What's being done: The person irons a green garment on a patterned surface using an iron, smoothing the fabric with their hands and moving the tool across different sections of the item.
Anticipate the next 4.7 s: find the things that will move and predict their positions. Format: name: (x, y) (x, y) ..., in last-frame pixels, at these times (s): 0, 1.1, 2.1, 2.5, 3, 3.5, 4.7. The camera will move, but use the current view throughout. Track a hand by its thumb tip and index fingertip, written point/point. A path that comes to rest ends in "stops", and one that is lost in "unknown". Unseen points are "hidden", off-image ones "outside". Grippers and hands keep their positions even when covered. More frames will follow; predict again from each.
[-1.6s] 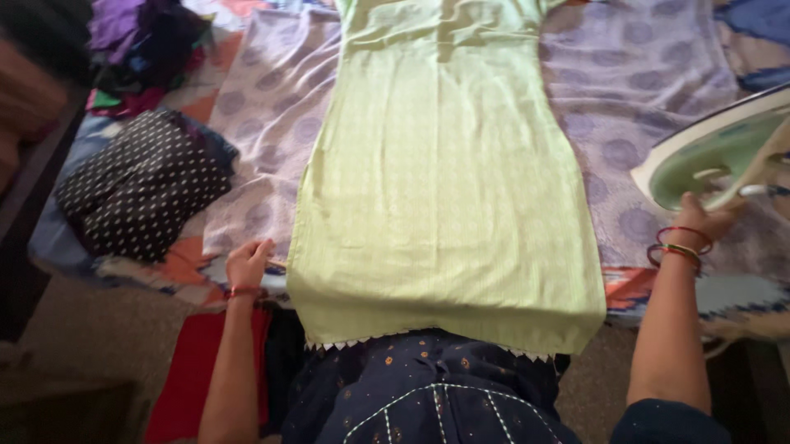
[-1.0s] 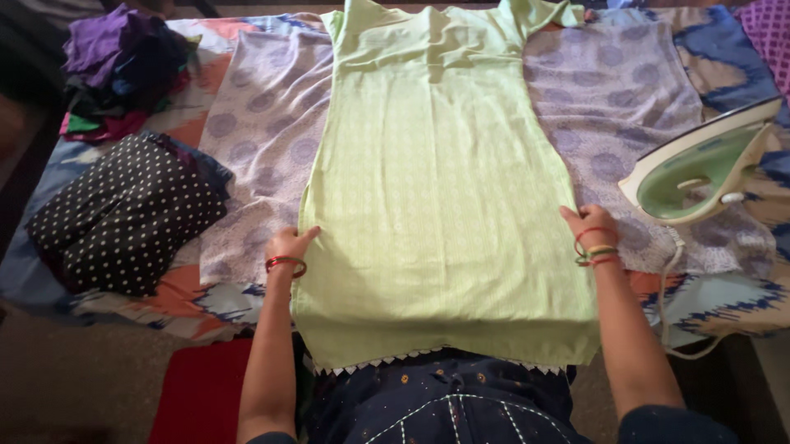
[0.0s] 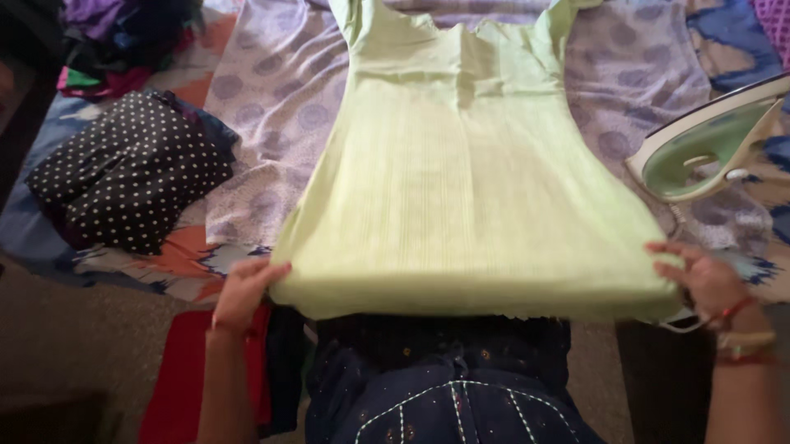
light green tunic: (467, 179) (454, 192) (451, 182) (449, 181) (449, 180) (448, 171) (464, 179)
white and green iron: (706, 144) (706, 144) (690, 104) (563, 155) (541, 69) (520, 138) (502, 43)
left hand: (282, 268)/(289, 263) (425, 277)/(418, 264) (541, 265)/(543, 250) (533, 337)/(550, 321) (526, 346)/(546, 339) (468, 294)/(483, 273) (383, 34)/(374, 25)
right hand: (657, 266)/(648, 250) (504, 276)/(483, 267) (695, 165)/(725, 145) (580, 178)/(593, 159) (553, 73)/(562, 54) (551, 188)/(561, 160) (539, 99)/(547, 83)

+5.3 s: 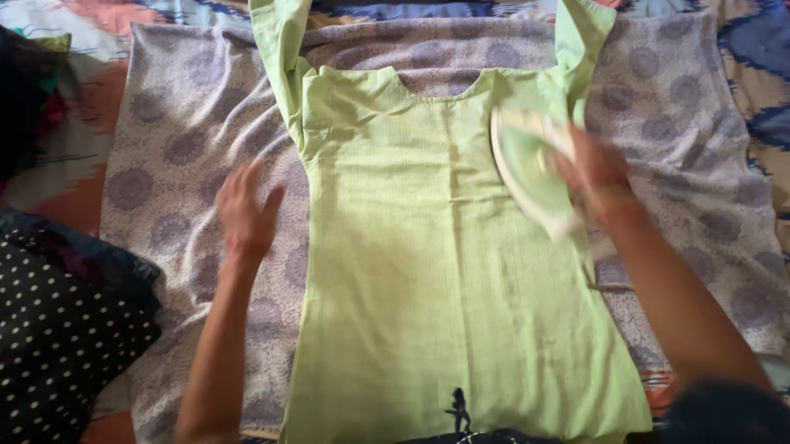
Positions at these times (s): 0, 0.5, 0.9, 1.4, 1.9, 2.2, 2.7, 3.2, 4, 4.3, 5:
light green tunic: (454, 265) (449, 298) (461, 300) (457, 296) (467, 298) (460, 295) (461, 302) (458, 296) (467, 293) (462, 288) (458, 291)
white and green iron: (541, 166) (491, 175) (508, 248) (472, 220) (493, 353) (468, 307) (408, 250) (360, 222) (391, 298) (372, 243) (644, 405)
left hand: (282, 191)/(260, 165) (286, 383)/(277, 382) (301, 416)/(287, 426) (301, 424)/(297, 426) (308, 433)/(305, 431) (306, 433)/(302, 431) (307, 429)/(304, 427) (307, 424)/(304, 422) (310, 428)/(303, 431) (307, 428)/(303, 425) (301, 443)/outside
right hand: (556, 164)/(565, 133) (507, 162)/(515, 136) (527, 243)/(535, 207) (493, 212)/(496, 186) (515, 349)/(513, 308) (492, 305)/(490, 267) (424, 250)/(422, 201) (370, 209)/(373, 175) (405, 292)/(404, 255) (374, 233)/(376, 199) (674, 419)/(695, 383)

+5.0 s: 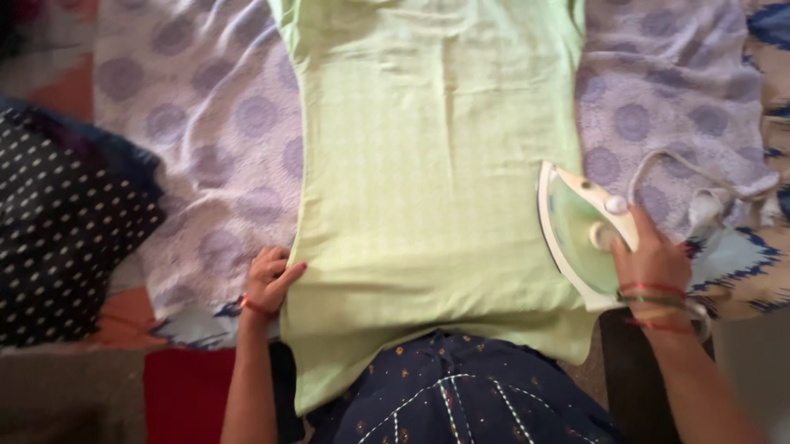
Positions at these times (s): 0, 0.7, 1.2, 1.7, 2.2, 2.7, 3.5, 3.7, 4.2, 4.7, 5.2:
light green tunic: (441, 160) (449, 178) (442, 171) (445, 178) (443, 166) (445, 183) (452, 187) (447, 182) (442, 177) (450, 187) (454, 182)
white and green iron: (588, 234) (547, 167) (507, 124) (507, 214) (458, 125) (476, 288) (380, 143) (402, 278) (366, 92) (490, 278) (565, 128)
left hand: (302, 268)/(296, 273) (303, 267)/(300, 271) (297, 265)/(291, 272) (302, 264)/(293, 274) (306, 256)/(296, 267) (300, 264)/(292, 274) (305, 264)/(290, 277) (304, 269)/(293, 279) (299, 267)/(280, 282) (299, 287)/(281, 298) (296, 280)/(279, 293)
right hand: (610, 241)/(629, 209) (566, 163)/(580, 122) (526, 111)/(538, 81) (527, 211)/(536, 172) (476, 112)/(484, 79) (501, 291)/(495, 250) (384, 138)/(387, 98) (422, 274)/(404, 242) (369, 71)/(369, 44) (506, 285)/(512, 246) (581, 113)/(600, 89)

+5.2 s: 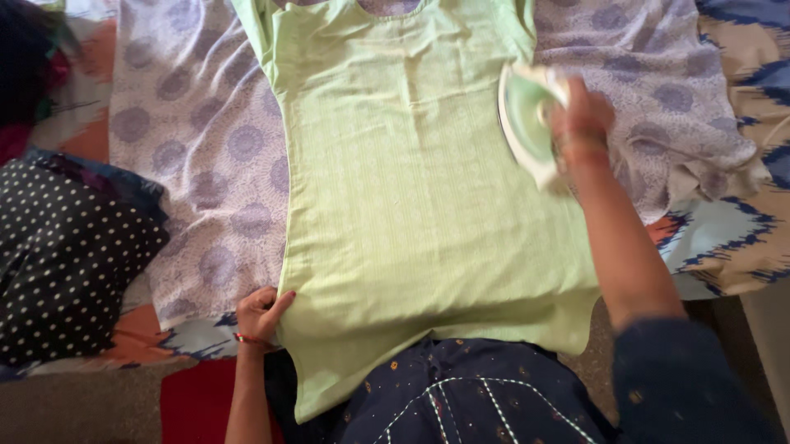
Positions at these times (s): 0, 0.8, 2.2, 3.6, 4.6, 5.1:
white and green iron: (536, 123) (515, 205) (418, 121) (567, 277) (554, 241) (475, 74)
left hand: (290, 294)/(275, 308) (255, 256)/(251, 280) (260, 253)/(256, 276) (264, 253)/(258, 274) (264, 261)/(261, 282) (262, 253)/(260, 274)
right hand: (548, 107)/(562, 82) (539, 208)/(547, 175) (428, 112)/(428, 81) (592, 286)/(601, 247) (574, 245)/(581, 210) (489, 56)/(491, 29)

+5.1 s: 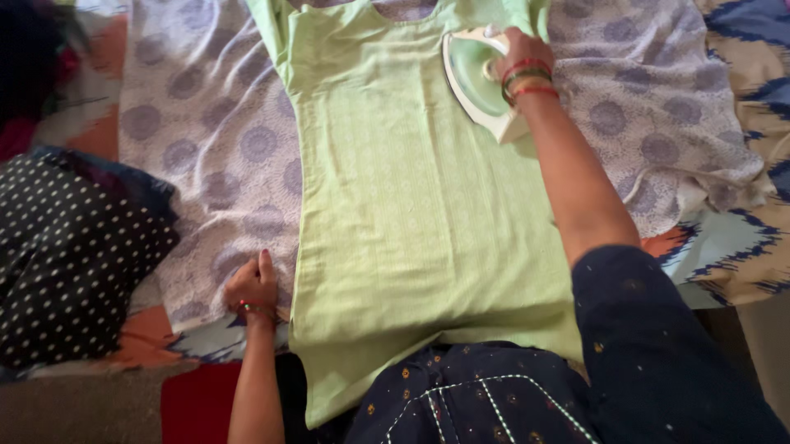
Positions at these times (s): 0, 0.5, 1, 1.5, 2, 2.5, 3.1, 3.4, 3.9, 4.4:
white and green iron: (484, 79) (519, 247) (430, 84) (489, 269) (383, 129) (448, 277) (344, 148) (418, 288) (329, 205) (519, 295)
left hand: (265, 253)/(262, 274) (270, 259)/(267, 278) (270, 253)/(266, 274) (274, 260)/(268, 283) (275, 249)/(268, 270) (270, 253)/(265, 275) (274, 248)/(268, 273) (276, 249)/(272, 273) (262, 240)/(267, 253) (261, 258)/(271, 272)
right hand: (499, 62)/(502, 35) (542, 245)/(546, 211) (438, 64)/(443, 43) (513, 274)/(512, 235) (390, 115)/(388, 86) (478, 288)/(468, 247) (346, 139)/(348, 110) (454, 293)/(434, 253) (331, 198)/(331, 174) (537, 304)/(545, 268)

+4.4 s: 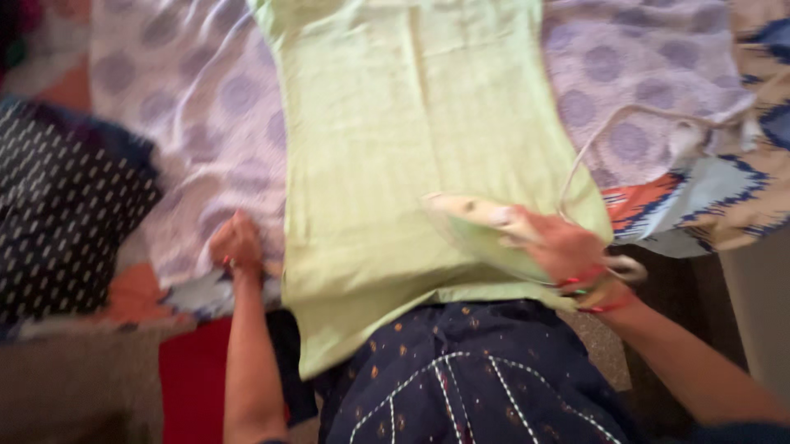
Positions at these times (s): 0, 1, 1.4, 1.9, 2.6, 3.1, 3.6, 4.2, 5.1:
white and green iron: (491, 234) (528, 117) (514, 142) (458, 102) (398, 58) (485, 232) (334, 121) (568, 267) outside
right hand: (508, 242)/(516, 206) (544, 110)/(558, 66) (540, 140)/(547, 107) (469, 90)/(476, 55) (405, 37)/(402, 5) (517, 238)/(509, 197) (334, 103)/(335, 75) (585, 269)/(590, 238) (733, 24)/outside

